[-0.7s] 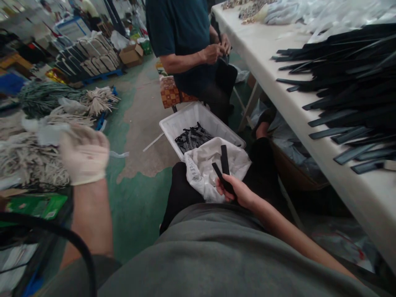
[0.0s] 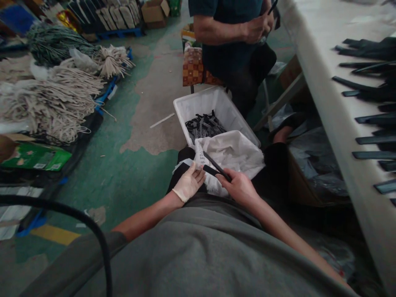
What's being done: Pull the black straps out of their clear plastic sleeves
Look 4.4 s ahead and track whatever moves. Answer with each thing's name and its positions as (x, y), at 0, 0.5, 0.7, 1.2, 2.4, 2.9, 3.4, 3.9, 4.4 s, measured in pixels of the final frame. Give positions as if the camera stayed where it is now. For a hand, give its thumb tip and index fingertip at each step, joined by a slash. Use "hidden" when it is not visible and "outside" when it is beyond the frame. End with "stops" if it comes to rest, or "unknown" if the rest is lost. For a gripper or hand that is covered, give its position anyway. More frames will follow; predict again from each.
bunch of black straps: (218, 167) (210, 161) (231, 163) (218, 157) (221, 159) (245, 158) (268, 163) (233, 165) (268, 172)
black strap: (212, 172) (209, 172) (214, 169) (208, 165) (209, 165) (217, 168) (225, 170) (215, 173) (209, 203)
clear plastic sleeve: (184, 163) (185, 164) (183, 163) (179, 158) (178, 157) (178, 157) (183, 157) (183, 161) (190, 177)
left hand: (194, 162)/(198, 166) (202, 165)/(203, 168) (199, 162)/(201, 166) (200, 161)/(203, 163) (197, 158)/(202, 161) (198, 157)/(202, 160) (199, 158)/(202, 160) (211, 165)/(224, 172) (176, 142)/(180, 138)
right hand: (217, 175)/(223, 184) (214, 171)/(213, 172) (222, 170)/(218, 163) (220, 168)/(217, 159) (217, 168)/(215, 156) (225, 173)/(223, 164) (244, 175)/(236, 165) (224, 170)/(220, 168) (246, 190)/(243, 193)

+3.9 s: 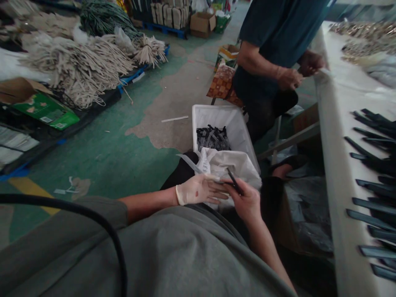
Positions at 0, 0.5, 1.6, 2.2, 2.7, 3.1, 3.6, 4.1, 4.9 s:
bunch of black straps: (236, 183) (269, 200) (296, 195) outside (290, 197) (270, 198) (238, 169) (238, 164) (243, 163)
black strap: (217, 185) (202, 211) (249, 203) (266, 166) hidden hidden hidden hidden hidden
clear plastic sleeve: (191, 163) (189, 181) (229, 209) (240, 150) hidden hidden hidden hidden hidden
clear plastic sleeve: hidden hidden hidden hidden hidden (210, 174) (202, 202) (221, 181) (216, 212)
left hand: (215, 176)/(225, 187) (187, 144)/(192, 142) (236, 213)/(231, 217) (217, 104)/(217, 113) unknown
right hand: (226, 185)/(222, 181) (244, 209)/(239, 211) (278, 195)/(263, 190) (357, 190)/(343, 187) (276, 195)/(267, 192) (254, 198)/(243, 197) (223, 175)/(221, 177) (232, 166)/(231, 172) (238, 166)/(237, 173)

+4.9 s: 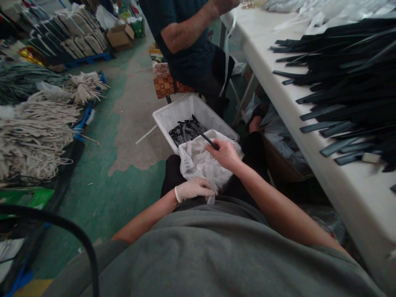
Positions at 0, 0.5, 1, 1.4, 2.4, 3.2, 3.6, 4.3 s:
bunch of black straps: (210, 141) (220, 132) (215, 163) (199, 170) (207, 164) (204, 155) (204, 158) (215, 161)
clear plastic sleeve: (209, 196) (174, 156) (115, 157) (167, 170) (164, 169) (159, 166) stops
black strap: hidden hidden hidden (197, 177) (193, 174) (192, 167) (194, 168) (199, 168)
left hand: (219, 194)/(216, 197) (173, 156)/(175, 162) (143, 152)/(145, 153) (177, 164)/(181, 167) (175, 165)/(179, 167) (176, 163)/(182, 162) (177, 162)/(185, 162) (179, 160)/(187, 161)
right hand: (207, 147)/(210, 152) (211, 144)/(209, 149) (214, 166)/(208, 180) (199, 181)/(202, 193) (200, 177)/(196, 173) (193, 168)/(192, 158) (197, 169)/(195, 158) (206, 170)/(203, 159)

